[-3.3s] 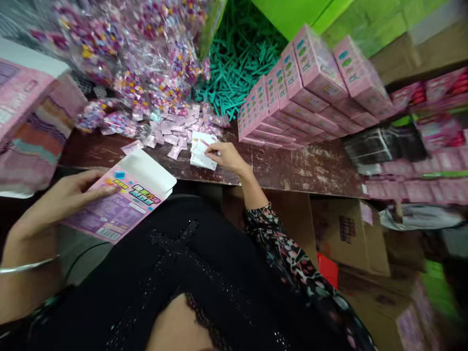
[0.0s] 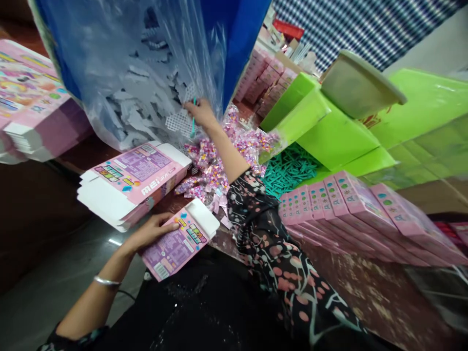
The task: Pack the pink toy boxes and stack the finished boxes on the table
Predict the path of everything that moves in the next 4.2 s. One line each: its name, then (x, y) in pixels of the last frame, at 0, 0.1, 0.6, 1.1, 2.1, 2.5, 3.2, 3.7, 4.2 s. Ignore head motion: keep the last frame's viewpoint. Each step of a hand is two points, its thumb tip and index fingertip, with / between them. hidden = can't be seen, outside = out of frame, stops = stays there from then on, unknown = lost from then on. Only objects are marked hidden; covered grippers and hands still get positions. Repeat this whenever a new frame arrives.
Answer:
pink toy box: (178, 241) (179, 232) (206, 226) (210, 230) (190, 220) (202, 224) (212, 229) (213, 249) (219, 265)
white plastic pegboard: hidden (195, 133) (216, 189) (217, 199) hidden hidden hidden hidden hidden
teal plastic tweezers: hidden (211, 136) (225, 198) hidden hidden hidden hidden hidden hidden
bag of colorful beads: hidden hidden hidden hidden (242, 175) (228, 194) hidden hidden hidden
left hand: (183, 223)/(180, 226) (181, 217)/(178, 217) (205, 217)/(194, 212) (206, 221)/(194, 214) (188, 212)/(179, 207) (202, 216)/(191, 210) (208, 221)/(198, 205) (206, 225)/(198, 211) (215, 223)/(202, 223)

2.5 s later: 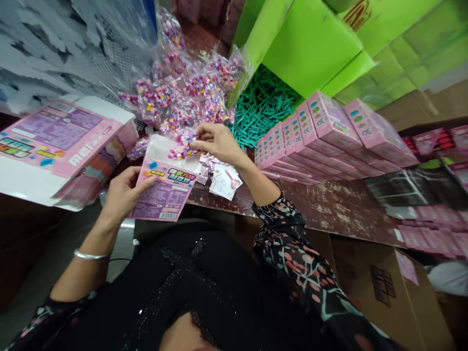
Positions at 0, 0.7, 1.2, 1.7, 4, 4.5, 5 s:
pink toy box: (165, 185) (170, 185) (179, 204) (185, 215) (367, 115) (347, 111) (347, 111)
pink toy box: (55, 138) (55, 138) (55, 138) (55, 138) hidden (144, 204) (153, 218)
left hand: (160, 177)/(151, 175) (164, 179)/(153, 166) (166, 185)/(157, 173) (172, 180)/(162, 184) unknown
right hand: (183, 145)/(196, 143) (161, 161)/(181, 168) (194, 183)/(195, 175) (194, 189)/(206, 187) (368, 121)/(350, 119) (185, 180)/(186, 161) (182, 228)/(185, 223)

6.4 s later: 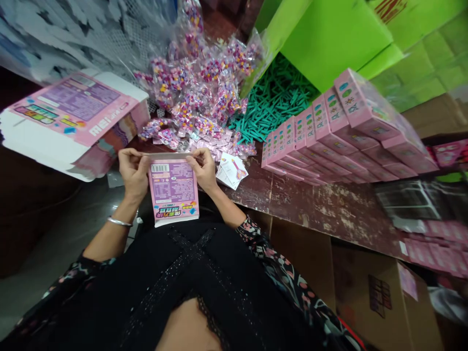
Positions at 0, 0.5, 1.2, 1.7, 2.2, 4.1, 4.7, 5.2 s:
pink toy box: (174, 188) (170, 192) (165, 185) (174, 201) (149, 193) (145, 196) (152, 191) (152, 190)
left hand: (149, 156)/(141, 159) (155, 160)/(152, 160) (149, 166)/(143, 152) (166, 211)/(169, 170) (157, 178)/(149, 178) (152, 180)/(149, 176) (160, 172)/(160, 175) (158, 168)/(161, 174)
right hand: (183, 154)/(191, 159) (167, 163)/(164, 165) (173, 181)/(175, 147) (199, 176)/(194, 179) (242, 164)/(244, 166) (201, 165)/(197, 164) (243, 142)/(239, 142) (186, 92)/(183, 98)

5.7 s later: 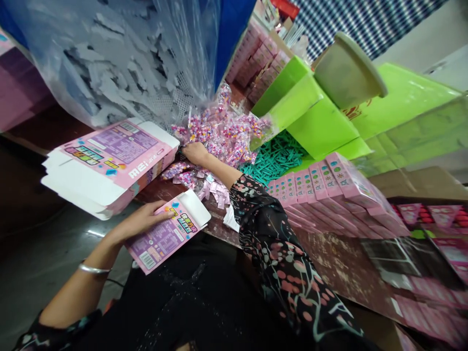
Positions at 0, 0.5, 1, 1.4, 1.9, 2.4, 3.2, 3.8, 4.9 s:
pink toy box: (167, 232) (165, 232) (184, 220) (196, 216) (200, 227) (202, 215) (172, 251) (175, 218) (199, 223)
teal plastic tweezers: (224, 145) (229, 148) (264, 164) (258, 186) (230, 195) (224, 187) (210, 247) (211, 197) (228, 208)
white plastic pegboard: hidden (204, 141) (225, 167) (226, 186) (216, 188) hidden hidden hidden hidden
bag of colorful beads: hidden hidden hidden hidden hidden hidden hidden (225, 154) (219, 202)
left hand: (180, 213)/(176, 213) (181, 214)/(174, 211) (199, 203)/(190, 201) (207, 202)/(196, 192) (209, 212)/(199, 202) (201, 207)/(192, 193) (172, 238)/(174, 218) (179, 205)/(170, 196) (200, 216)/(189, 201)
right hand: (186, 154)/(186, 158) (217, 139)/(219, 143) (242, 154)/(246, 156) (239, 180)/(236, 174) (221, 183)/(209, 177) (233, 185)/(225, 176) (175, 182)/(171, 172) (209, 145)/(217, 144) (232, 201)/(219, 203)

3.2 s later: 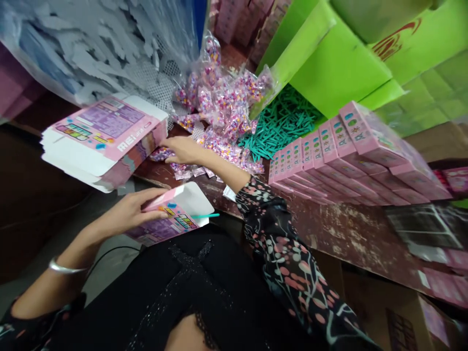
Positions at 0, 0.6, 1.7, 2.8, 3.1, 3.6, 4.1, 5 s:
pink toy box: (168, 218) (170, 190) (191, 193) (197, 192) (199, 191) (199, 195) (194, 195) (203, 208)
teal plastic tweezers: (205, 215) (205, 169) (221, 178) hidden hidden hidden hidden hidden
bag of colorful beads: hidden (213, 120) (208, 170) (268, 225) (254, 168) (207, 178) (199, 172) hidden
left hand: (166, 207)/(170, 190) (169, 176)/(165, 171) (190, 185)/(181, 172) unknown
right hand: (169, 158)/(164, 148) (192, 109)/(205, 110) (221, 168)/(208, 171) (286, 195)/(275, 192) (302, 187)/(289, 179) (217, 181)/(210, 183) (216, 172)/(209, 175) (197, 182)/(201, 187)

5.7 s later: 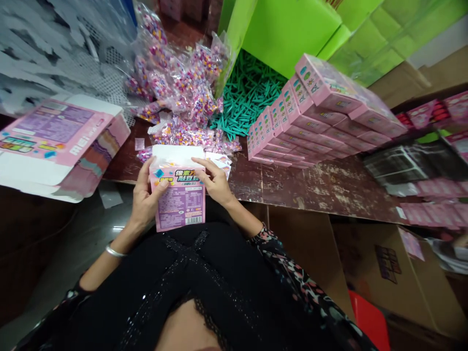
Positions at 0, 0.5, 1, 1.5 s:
left hand: (170, 182)/(155, 159) (167, 172)/(157, 172) (170, 175)/(163, 176) (175, 168)/(173, 171)
right hand: (194, 169)/(190, 161) (183, 165)/(196, 162) (175, 182)/(176, 176) (178, 170)/(175, 180)

